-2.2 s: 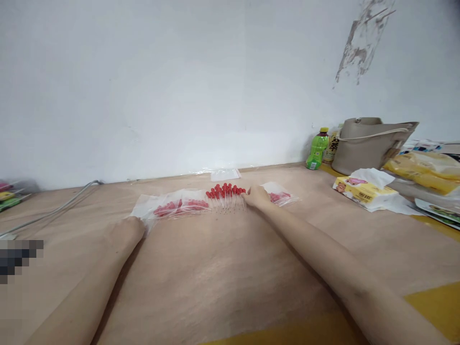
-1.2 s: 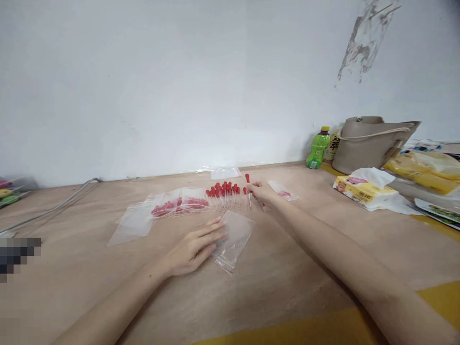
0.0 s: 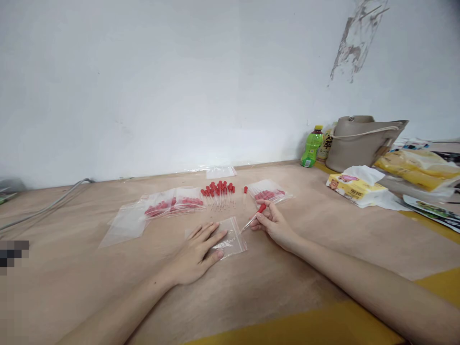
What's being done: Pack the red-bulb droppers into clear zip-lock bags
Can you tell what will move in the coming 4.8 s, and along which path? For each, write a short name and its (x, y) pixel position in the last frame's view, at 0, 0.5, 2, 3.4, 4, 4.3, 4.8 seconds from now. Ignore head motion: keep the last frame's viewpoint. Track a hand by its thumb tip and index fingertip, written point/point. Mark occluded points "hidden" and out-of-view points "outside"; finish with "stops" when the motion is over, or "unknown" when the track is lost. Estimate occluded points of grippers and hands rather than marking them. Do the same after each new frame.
clear zip-lock bag: (217, 240) (216, 239) (230, 235) stops
red-bulb dropper: (253, 218) (240, 240) (236, 245) stops
red-bulb dropper: (245, 196) (245, 196) (245, 196) (250, 229) (239, 237) (237, 238) hidden
left hand: (221, 253)/(228, 232) (223, 252)/(230, 231) (221, 255)/(223, 245) (220, 252)/(228, 233) (220, 253)/(230, 233) (220, 253)/(231, 233) (219, 254)/(237, 246)
right hand: (256, 212)/(259, 204) (254, 243)/(249, 236) (250, 218)/(253, 219) (258, 227)/(261, 223) (249, 230)/(254, 231) (248, 225)/(248, 239) (242, 198)/(241, 194)

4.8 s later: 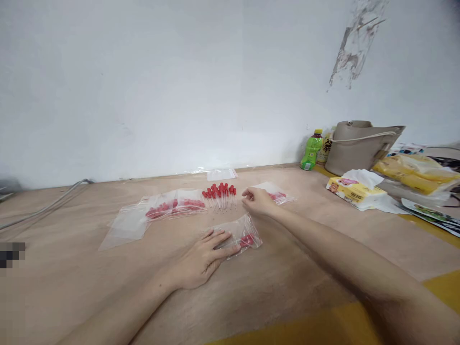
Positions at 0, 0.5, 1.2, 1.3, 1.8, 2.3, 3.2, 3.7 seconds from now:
red-bulb dropper: (235, 198) (230, 195) (250, 227) (248, 229) (239, 239) hidden hidden hidden
red-bulb dropper: hidden hidden (243, 203) (243, 203) (243, 203) (241, 205) (250, 221) (241, 231)
left hand: (222, 257)/(240, 248) (222, 257)/(239, 244) (224, 257)/(234, 235) (224, 257)/(234, 234) (225, 257)/(236, 234) (225, 259)/(236, 242) (224, 259)/(234, 234) unknown
right hand: (244, 200)/(242, 196) (231, 193)/(232, 188) (258, 216)/(261, 214) (256, 223)/(258, 221) (249, 228)/(248, 233) (242, 196)/(243, 195) (260, 213)/(263, 210) (251, 229)/(248, 227)

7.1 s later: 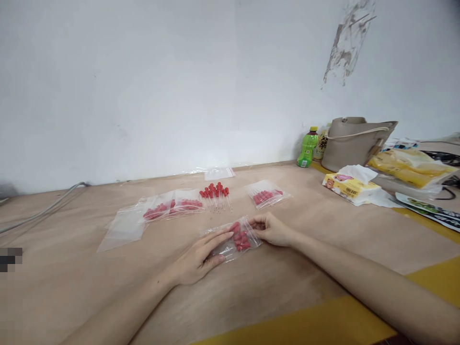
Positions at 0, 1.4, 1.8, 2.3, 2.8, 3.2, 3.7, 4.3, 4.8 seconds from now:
clear zip-lock bag: (231, 241) (247, 197) (250, 194) stops
clear zip-lock bag: (126, 227) (126, 227) (123, 222) (128, 220) (186, 204) (227, 240) stops
red-bulb dropper: hidden hidden hidden (237, 192) (232, 183) (257, 211) (255, 216) (245, 236) (230, 243)
left hand: (223, 256)/(235, 232) (176, 217)/(177, 211) (136, 222)/(128, 223) (137, 227)/(133, 223) (169, 216)/(177, 208) (218, 259)/(227, 239) (219, 251)/(229, 236) (223, 251)/(230, 234) (223, 250)/(231, 237)
right hand: (247, 234)/(241, 232) (259, 196)/(264, 193) (235, 203)/(238, 202) (236, 194)/(241, 193) (235, 186)/(237, 188) (252, 218)/(262, 192) (254, 212)/(262, 205) (250, 241)/(247, 235) (244, 236)/(244, 228)

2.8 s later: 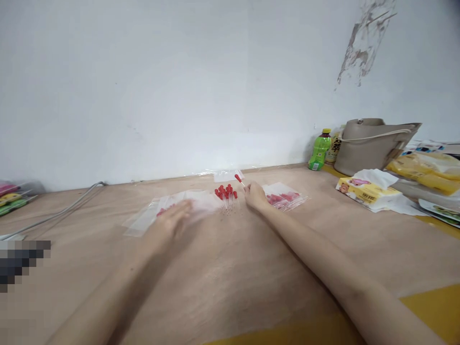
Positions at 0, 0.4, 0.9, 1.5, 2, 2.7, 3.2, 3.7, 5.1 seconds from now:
clear zip-lock bag: (199, 204) (239, 242) stops
red-bulb dropper: (242, 185) (270, 214) (268, 219) (258, 239) (243, 244) (242, 249) stops
red-bulb dropper: hidden hidden hidden hidden hidden hidden (230, 197) (254, 194) (243, 242)
left hand: (182, 215)/(189, 208) (229, 260)/(238, 241) (230, 252)/(239, 237) (234, 252)/(240, 235) (234, 251)/(242, 238) (225, 250)/(229, 239) (226, 251)/(231, 242) (226, 251)/(232, 241) (228, 253)/(232, 233)
right hand: (245, 188)/(246, 189) (263, 220)/(273, 195) (265, 215)/(273, 208) (261, 243)/(258, 237) (256, 239)/(255, 230) (254, 215)/(254, 215) (229, 193)/(232, 188) (250, 196)/(251, 187) (257, 239)/(253, 235)

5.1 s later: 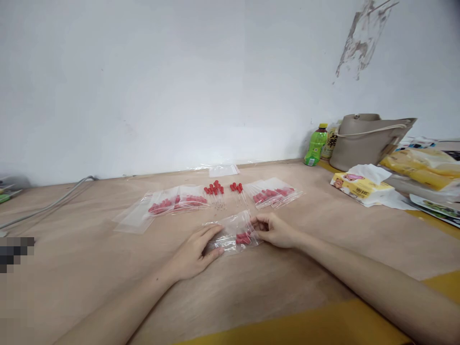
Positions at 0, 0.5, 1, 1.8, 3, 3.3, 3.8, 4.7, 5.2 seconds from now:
red-bulb dropper: (241, 194) (241, 194) (244, 204) (251, 228) (234, 237) (234, 237) (234, 237) hidden hidden
red-bulb dropper: hidden hidden (240, 196) (240, 196) (241, 194) (269, 204) (255, 219) (235, 232) (235, 232)
left hand: (221, 248)/(226, 228) (220, 245)/(217, 246) (220, 250)/(225, 231) (221, 249)/(226, 228) (221, 250)/(228, 235) (222, 250)/(229, 234) (221, 250)/(227, 228) (222, 249)/(227, 227) (221, 249)/(231, 232)
right hand: (250, 235)/(246, 231) (247, 194)/(247, 194) unknown

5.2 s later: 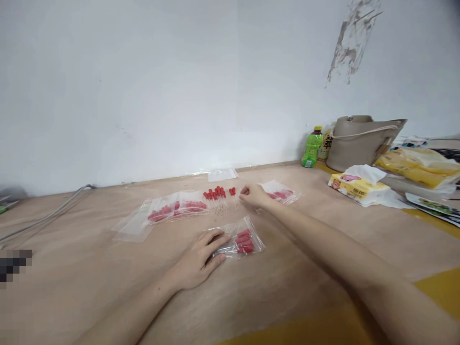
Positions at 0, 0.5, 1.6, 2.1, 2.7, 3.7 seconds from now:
red-bulb dropper: (234, 198) (240, 190) (238, 235) (232, 234) (232, 234) hidden
red-bulb dropper: (231, 198) (238, 198) stops
left hand: (223, 256)/(232, 238) (221, 257)/(233, 236) (222, 255)/(229, 231) (222, 255)/(229, 231) (223, 256)/(229, 230) (141, 214)/(135, 211)
right hand: (241, 197)/(241, 196) (236, 189)/(238, 184) (249, 229)/(244, 233) (246, 225)/(245, 230) (249, 237)/(250, 231) unknown

